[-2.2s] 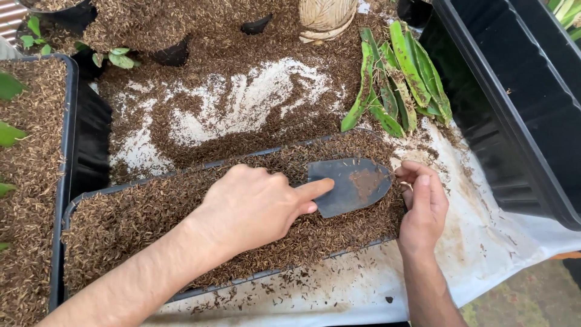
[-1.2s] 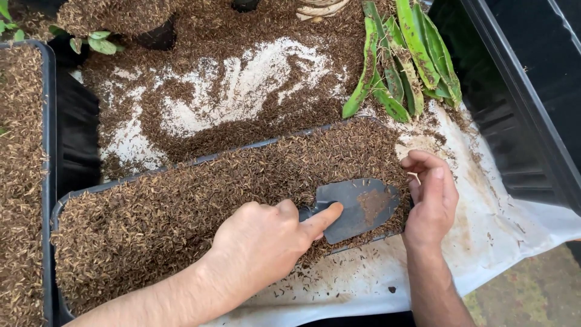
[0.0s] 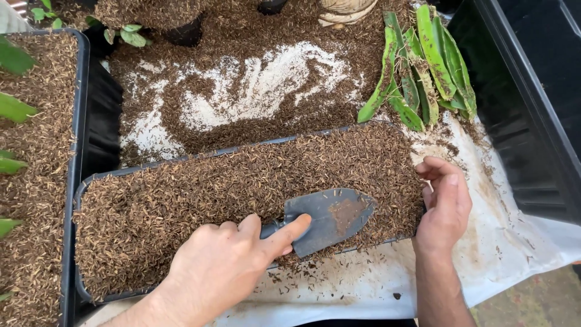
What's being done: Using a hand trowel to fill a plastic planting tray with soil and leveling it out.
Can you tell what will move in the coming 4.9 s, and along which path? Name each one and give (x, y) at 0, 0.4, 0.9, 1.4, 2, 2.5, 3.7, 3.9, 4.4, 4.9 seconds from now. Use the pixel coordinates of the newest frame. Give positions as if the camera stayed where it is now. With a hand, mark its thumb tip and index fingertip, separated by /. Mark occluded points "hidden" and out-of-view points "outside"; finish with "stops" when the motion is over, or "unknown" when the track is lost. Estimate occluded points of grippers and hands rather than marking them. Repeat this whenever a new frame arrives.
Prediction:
dark metal hand trowel: (303, 225) (300, 220) (281, 195) (271, 188) (264, 172) (255, 172) (265, 178) (280, 178) (265, 194) (262, 214)
left hand: (277, 248)/(306, 220) (256, 247)/(303, 213) (266, 221)/(284, 188) (256, 210)/(277, 180) (250, 187)/(274, 168) (237, 182)/(262, 168) (244, 193)/(270, 170) (262, 191)/(286, 169) (245, 216)/(268, 183) (244, 240)/(264, 204)
right hand: (451, 174)/(428, 161) (452, 175)/(429, 161) (450, 176)/(428, 163) (450, 175)/(429, 161) (452, 175)/(432, 161) (452, 174)/(433, 160) (422, 154)/(405, 133) (394, 158)/(378, 127) (393, 157)/(379, 127) (400, 159)/(382, 124)

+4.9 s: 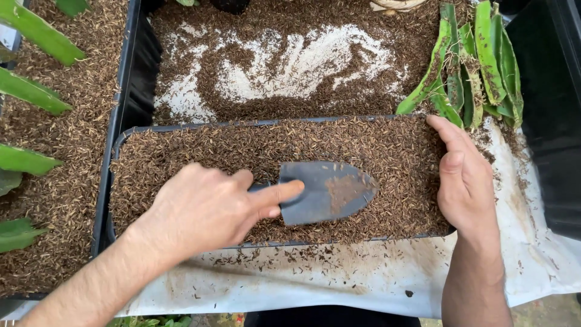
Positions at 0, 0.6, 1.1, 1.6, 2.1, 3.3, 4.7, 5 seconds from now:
dark metal hand trowel: (296, 193) (293, 220) (289, 214) (298, 208) (289, 201) (267, 177) (326, 95) (369, 97)
long black planting tray of soil: (281, 181) (281, 181) (281, 181) (281, 181) (281, 181) (281, 181) (303, 194) (337, 192)
left hand: (276, 216)/(299, 183) (268, 237)/(298, 212) (269, 234)/(294, 204) (279, 231)/(301, 198) (270, 222)/(293, 191) (250, 197)/(268, 166) (153, 246)/(142, 190) (207, 251)/(199, 191)
right hand: (453, 156)/(432, 120) (454, 154)/(433, 119) (452, 156)/(434, 120) (451, 157)/(435, 120) (454, 158)/(436, 121) (453, 158)/(435, 122) (320, 119)/(340, 125) (362, 117)/(381, 128)

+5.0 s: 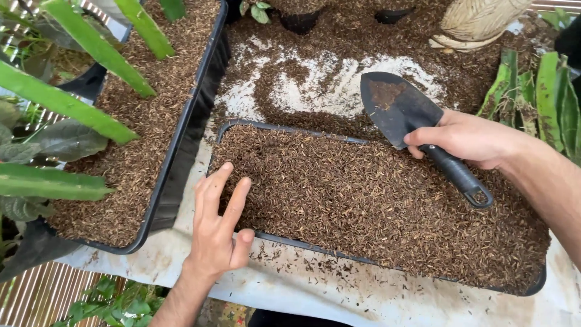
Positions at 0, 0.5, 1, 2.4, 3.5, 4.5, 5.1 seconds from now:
dark metal hand trowel: (417, 125) (411, 128) (418, 128) (350, 185) (330, 159) (342, 153) (323, 169)
long black planting tray of soil: (374, 206) (392, 210) stops
left hand: (247, 234)/(249, 181) (332, 277)/(336, 202) (386, 274)/(403, 210) (202, 182)/(230, 135) (228, 183)/(237, 136) (209, 183)/(220, 135) (203, 185)/(213, 135)
right hand: (407, 142)/(424, 157) (404, 149)/(418, 159) (413, 145)/(427, 158) (385, 215)/(379, 174) (355, 181)/(337, 152) (368, 171)/(350, 145) (347, 191)/(331, 160)

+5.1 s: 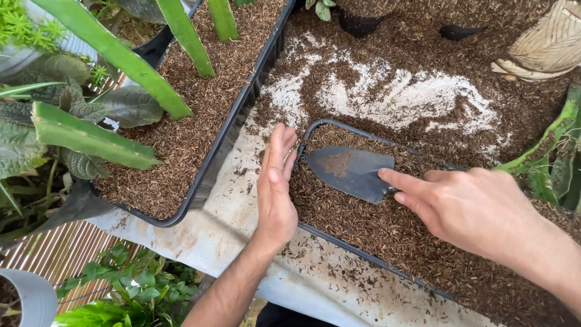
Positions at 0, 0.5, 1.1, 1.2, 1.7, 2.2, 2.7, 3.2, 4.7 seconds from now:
dark metal hand trowel: (374, 177) (366, 208) (360, 224) (361, 225) (396, 242) (400, 243) (408, 221) (416, 204) (405, 160)
left hand: (271, 173)/(276, 125) (271, 178)/(278, 129) (274, 185)/(280, 131) (279, 185)/(282, 131) (290, 188)/(294, 135) (295, 187)/(298, 136) (305, 187)/(305, 138) (309, 188)/(309, 139) (315, 190)/(313, 141)
right hand: (399, 204)/(383, 170) (396, 245)/(376, 204) (418, 256)/(372, 222) (420, 259)/(372, 224) (439, 282)/(409, 241) (433, 280)/(416, 243) (438, 261)/(420, 220) (444, 237)/(427, 200) (431, 184)/(409, 156)

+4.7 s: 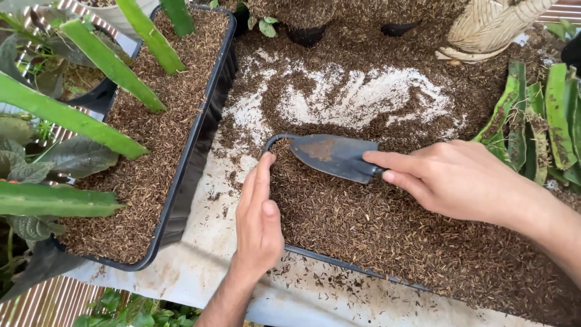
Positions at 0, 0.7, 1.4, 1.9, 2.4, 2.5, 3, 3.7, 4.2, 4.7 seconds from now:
dark metal hand trowel: (360, 160) (404, 181) (418, 179) (410, 185) (426, 220) (429, 223) (421, 258) (399, 252) (417, 245) (410, 234)
left hand: (266, 208)/(265, 157) (271, 207)/(268, 157) (275, 208)/(270, 159) (277, 206)/(270, 157) (283, 208)/(275, 159) (281, 207)/(273, 159) (284, 212)/(277, 161) stops
right hand: (387, 180)/(365, 155) (441, 205)/(412, 175) (454, 204)/(423, 173) (440, 209)/(412, 182) (467, 250)/(436, 211) (466, 255)/(436, 213) (462, 285)/(430, 255) (432, 281)/(409, 247) (455, 276)/(431, 242) (442, 262)/(420, 226)

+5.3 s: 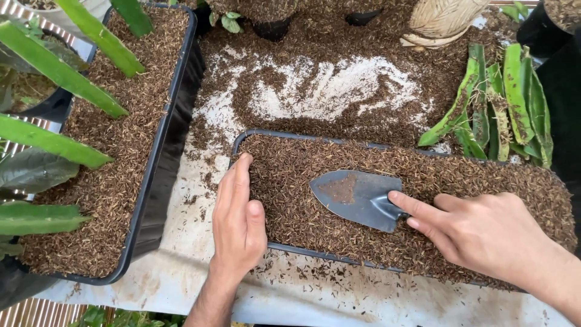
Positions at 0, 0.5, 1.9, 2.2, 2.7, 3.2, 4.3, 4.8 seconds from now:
dark metal hand trowel: (383, 202) (439, 198) (427, 243) (412, 251) (436, 230) (439, 227) (433, 186) (463, 186)
left hand: (252, 207)/(245, 158) (336, 225)/(336, 193) (320, 221)/(315, 195) stops
right hand: (415, 226)/(394, 195) (478, 231)/(460, 198) (465, 265)/(440, 233) (448, 274)/(425, 245) (476, 257)/(455, 224) (479, 251)/(452, 218) (465, 202)/(439, 181) (494, 201)/(468, 181)

